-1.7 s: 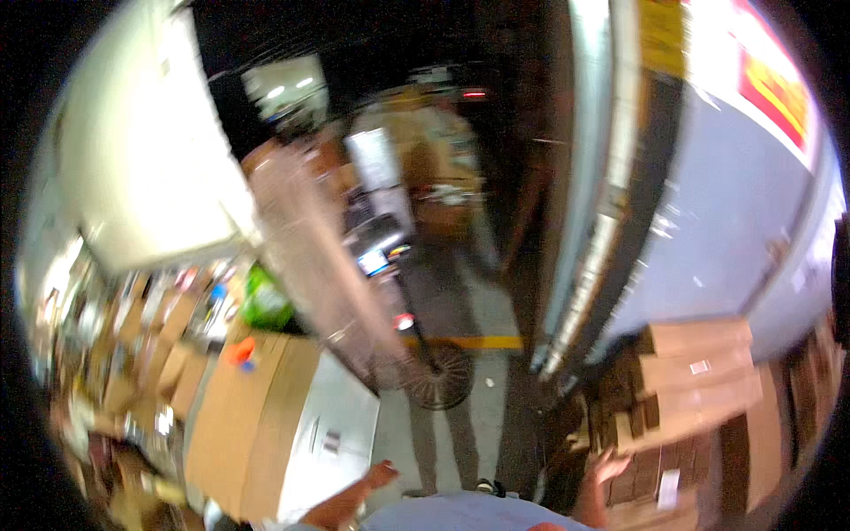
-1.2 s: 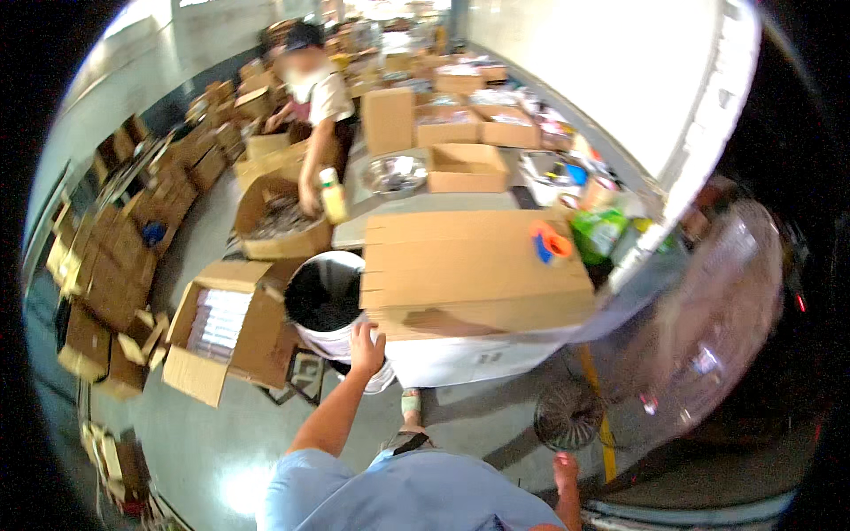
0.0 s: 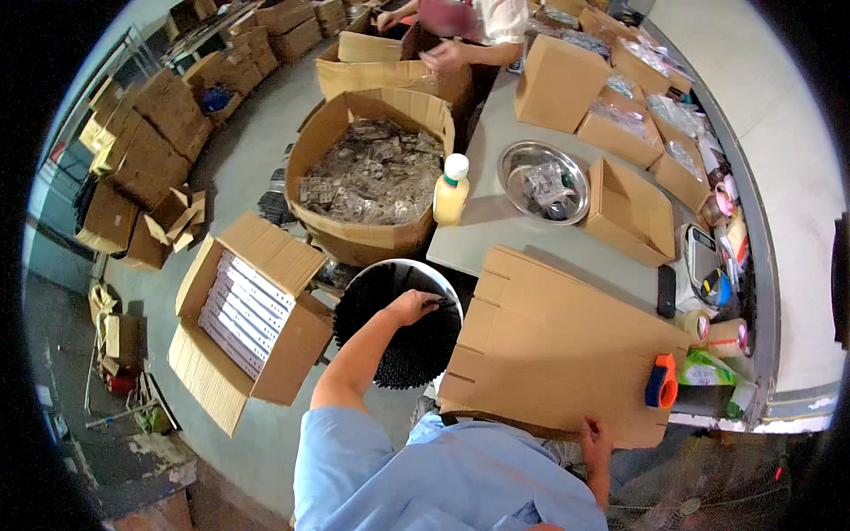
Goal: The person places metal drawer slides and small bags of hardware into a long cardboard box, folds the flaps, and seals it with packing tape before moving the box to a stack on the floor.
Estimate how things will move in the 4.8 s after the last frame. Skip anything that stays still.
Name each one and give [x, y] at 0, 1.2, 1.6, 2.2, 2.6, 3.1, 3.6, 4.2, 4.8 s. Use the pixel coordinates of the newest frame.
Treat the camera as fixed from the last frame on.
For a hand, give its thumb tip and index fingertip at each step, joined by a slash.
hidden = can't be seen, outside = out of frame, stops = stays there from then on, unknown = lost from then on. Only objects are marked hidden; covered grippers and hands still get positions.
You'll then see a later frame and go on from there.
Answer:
bundle of black rods: [438, 304] [540, 325] [545, 326] [544, 339] [532, 335] [540, 332] [540, 332] [542, 338] [557, 341]
white metal drawer slides: hidden hidden hidden hidden [250, 286] [453, 262] [558, 347] [554, 331] [563, 330]
orange and blue tape dispenser: [661, 381] [661, 381] [661, 381] [661, 381] [661, 381] [663, 377] [651, 288] [637, 282] [637, 282]
left hand: [436, 309]/[438, 301] [516, 355]/[505, 308] [403, 296]/[386, 281] [281, 294]/[280, 298] [258, 284]/[260, 290] [429, 332]/[422, 313] [501, 332]/[518, 317] [491, 328]/[503, 306] [533, 268]/[534, 239]
right hand: [584, 426]/[586, 421] [596, 361]/[617, 347] [597, 364]/[620, 353] [594, 367]/[619, 357] [592, 364]/[618, 354] [632, 375]/[649, 374] [637, 306]/[634, 302] [608, 363]/[625, 350] [623, 350]/[640, 341]

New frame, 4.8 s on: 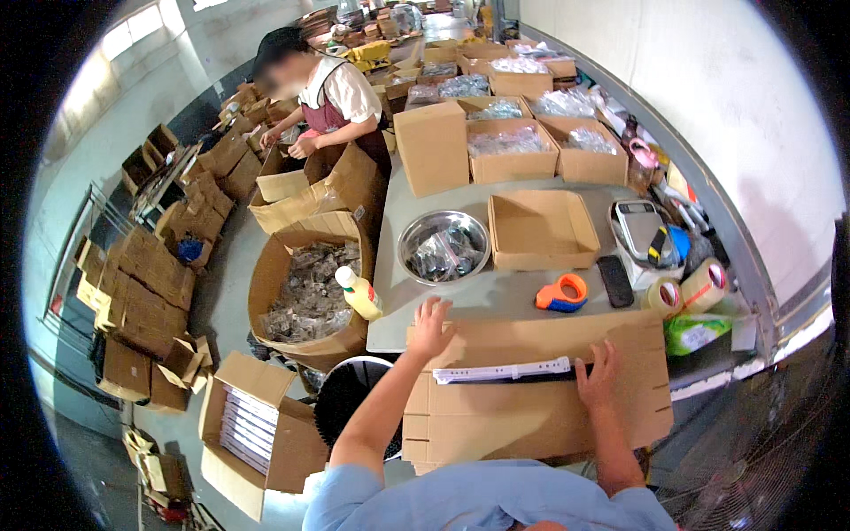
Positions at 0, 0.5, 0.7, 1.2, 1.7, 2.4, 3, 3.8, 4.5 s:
clear bag of metal hinges: [432, 254] [435, 250] [427, 250] [412, 243] [443, 363] [472, 387] [544, 419] [639, 370] [621, 386]
bagged black plastic parts: [461, 252] [456, 254] [457, 251] [457, 249] [444, 266] [592, 380] [594, 378] [606, 376] [597, 377]
left hand: [457, 326]/[447, 301] [453, 280]/[445, 252] [450, 271]/[434, 255] [412, 264]/[409, 257] [434, 391]/[435, 381] [445, 408]/[445, 394] [518, 435]/[515, 420] [556, 400]/[581, 379] [509, 456]/[528, 419]
right hand: [581, 360]/[596, 344] [477, 270]/[475, 249] [459, 268]/[456, 236] [451, 257]/[453, 237] [449, 275]/[432, 261] [600, 412]/[583, 400] [602, 379]/[611, 368] [643, 355]/[636, 351] [619, 382]/[617, 372]

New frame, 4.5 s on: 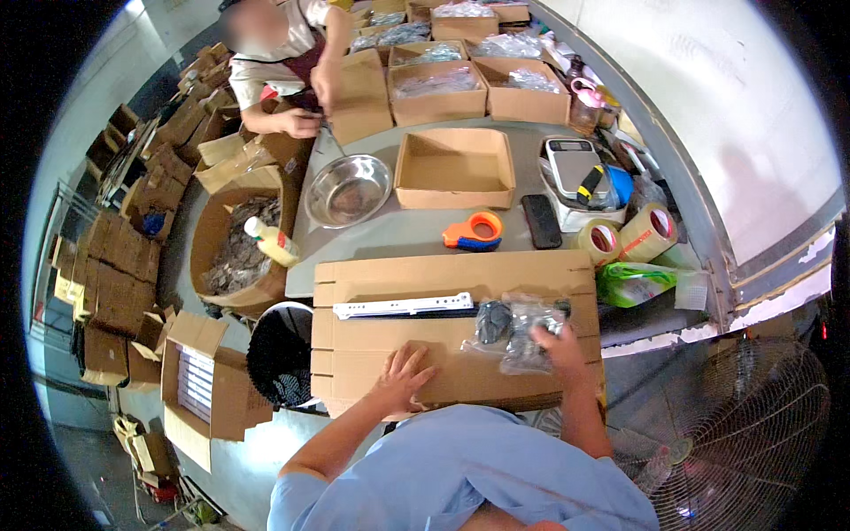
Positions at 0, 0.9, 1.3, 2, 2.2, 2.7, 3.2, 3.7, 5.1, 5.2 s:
clear bag of metal hinges: [531, 335] [466, 357] [476, 353] [469, 360] [460, 364] [452, 364] stops
bunch of black curved handles: hidden [327, 208] [334, 214] [336, 197] [398, 229] [545, 324] stops
stainless steel bowl: [348, 191] [348, 191] [348, 191] [348, 191] [348, 191] [348, 191] [348, 191] [348, 191] [427, 297] [429, 274]
clear bags of screws: hidden hidden hidden hidden hidden hidden hidden [343, 204] [405, 338] [404, 334]
left hand: [419, 404]/[434, 366] [429, 386]/[451, 358] [459, 376]/[469, 364] [445, 380]/[459, 370] [434, 382]/[445, 369] [399, 396]/[434, 361] [399, 395]/[430, 356] [429, 381]/[436, 364] [419, 374]/[425, 363] [418, 374]/[425, 362]
right hand: [533, 330]/[533, 319] [414, 285]/[419, 276] [351, 189]/[384, 177] [366, 208]/[363, 194] [444, 248]/[425, 242] [534, 327]/[526, 320] [540, 327]/[533, 318] [384, 234]/[390, 238] [503, 302]/[502, 265] [503, 274]/[501, 241]

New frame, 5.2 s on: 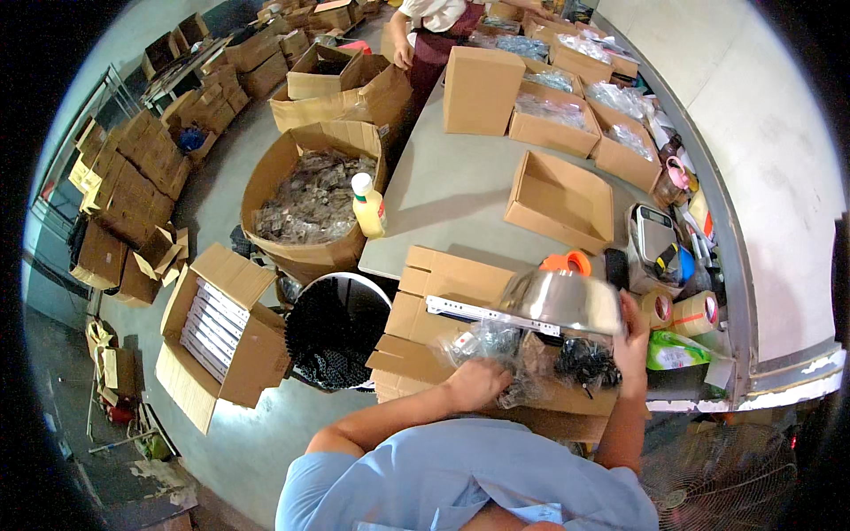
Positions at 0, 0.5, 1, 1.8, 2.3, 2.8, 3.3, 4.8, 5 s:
long slotted cardboard box blank: [505, 340] [505, 340] [505, 340] [505, 340] [505, 340] [521, 334] stops
clear bag of metal hinges: [526, 385] [526, 385] [524, 371] [520, 345] [542, 350] [542, 350] hidden hidden hidden
stainless steel bowl: [560, 303] [466, 192] stops
clear bags of screws: [483, 344] [484, 345] [466, 348] [455, 334] [462, 338] [462, 338] hidden hidden hidden
left hand: [495, 387]/[503, 377] [478, 391]/[488, 380] [435, 333]/[430, 319] [483, 357]/[502, 338] [479, 407]/[511, 387] [506, 359]/[514, 304] [500, 353]/[510, 323] [505, 364]/[524, 322] [500, 370]/[531, 327]
right hand: [608, 320]/[617, 292] [489, 216]/[485, 218] [498, 358]/[487, 331] [529, 368]/[542, 343] [569, 299]/[580, 287] [567, 380]/[590, 336] [561, 375]/[571, 341] [580, 390]/[590, 338] [576, 386]/[592, 334]

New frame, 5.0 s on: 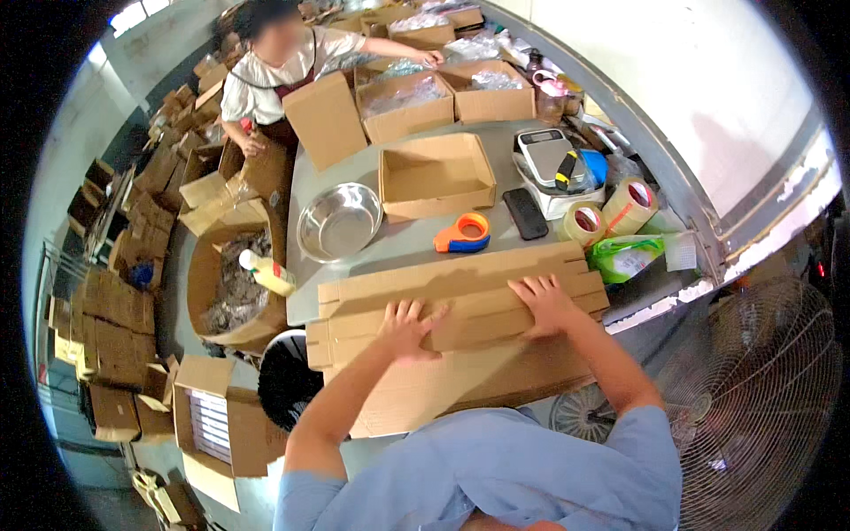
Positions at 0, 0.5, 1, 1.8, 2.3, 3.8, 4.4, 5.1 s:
long slotted cardboard box blank: [462, 316] [457, 324] [453, 333] [462, 329] [463, 327] [453, 321] [428, 320] [434, 330]
orange and blue tape dispenser: [462, 235] [462, 235] [475, 224] [562, 364] [566, 390] [452, 361] [478, 318] [478, 318]
stainless steel bowl: [339, 222] [339, 222] [339, 222] [339, 222] [339, 222] [339, 222] [339, 222] [324, 208]
left hand: [437, 359]/[446, 307] [471, 355]/[479, 315] [515, 347]/[525, 309] [516, 341]/[524, 307] [556, 325]/[560, 291] [426, 352]/[421, 316] [422, 348]/[416, 310] [348, 230]/[349, 233]
right hand: [527, 341]/[513, 283] [501, 311]/[489, 283] [492, 239]/[481, 208] [564, 365]/[564, 345] [566, 382]/[564, 368] [427, 369]/[431, 352] [466, 229]/[467, 206] [445, 220]/[450, 220]

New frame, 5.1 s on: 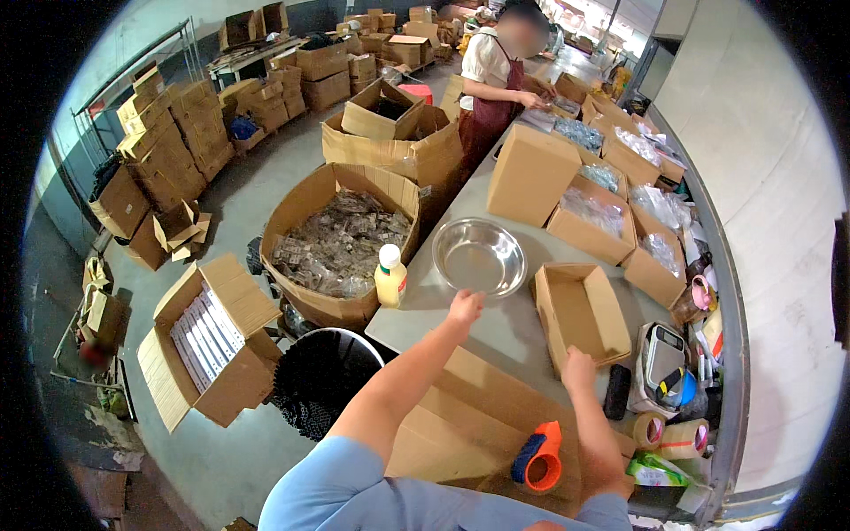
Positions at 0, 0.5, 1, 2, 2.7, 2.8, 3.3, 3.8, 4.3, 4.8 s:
long slotted cardboard box blank: [485, 431] [482, 418] [500, 418] [511, 431] [512, 431] [514, 434] [513, 432] [505, 422] [497, 430] [447, 447]
orange and blue tape dispenser: [538, 458] [538, 458] [538, 458] [522, 429] [431, 401] [446, 411] [468, 425] [523, 446] [581, 473] [472, 475]
shallow open cardboard tray: [582, 315] [551, 298] stops
left hand: [483, 294]/[477, 292] [394, 366]/[372, 348] [434, 395]/[400, 386] [426, 385]/[408, 369] [406, 369]/[414, 373] [417, 371]/[415, 378] [418, 384]/[405, 379] [430, 388]/[416, 372] [497, 471]/[535, 435] [524, 466]/[543, 438]
right hand: [566, 355]/[567, 356] [492, 313]/[499, 291] [416, 386]/[412, 381] [499, 459]/[520, 436] [443, 427]/[432, 388] [461, 435]/[446, 396] [473, 438]/[463, 408] [532, 464]/[514, 440] [598, 474]/[612, 449] [535, 487]/[564, 484]

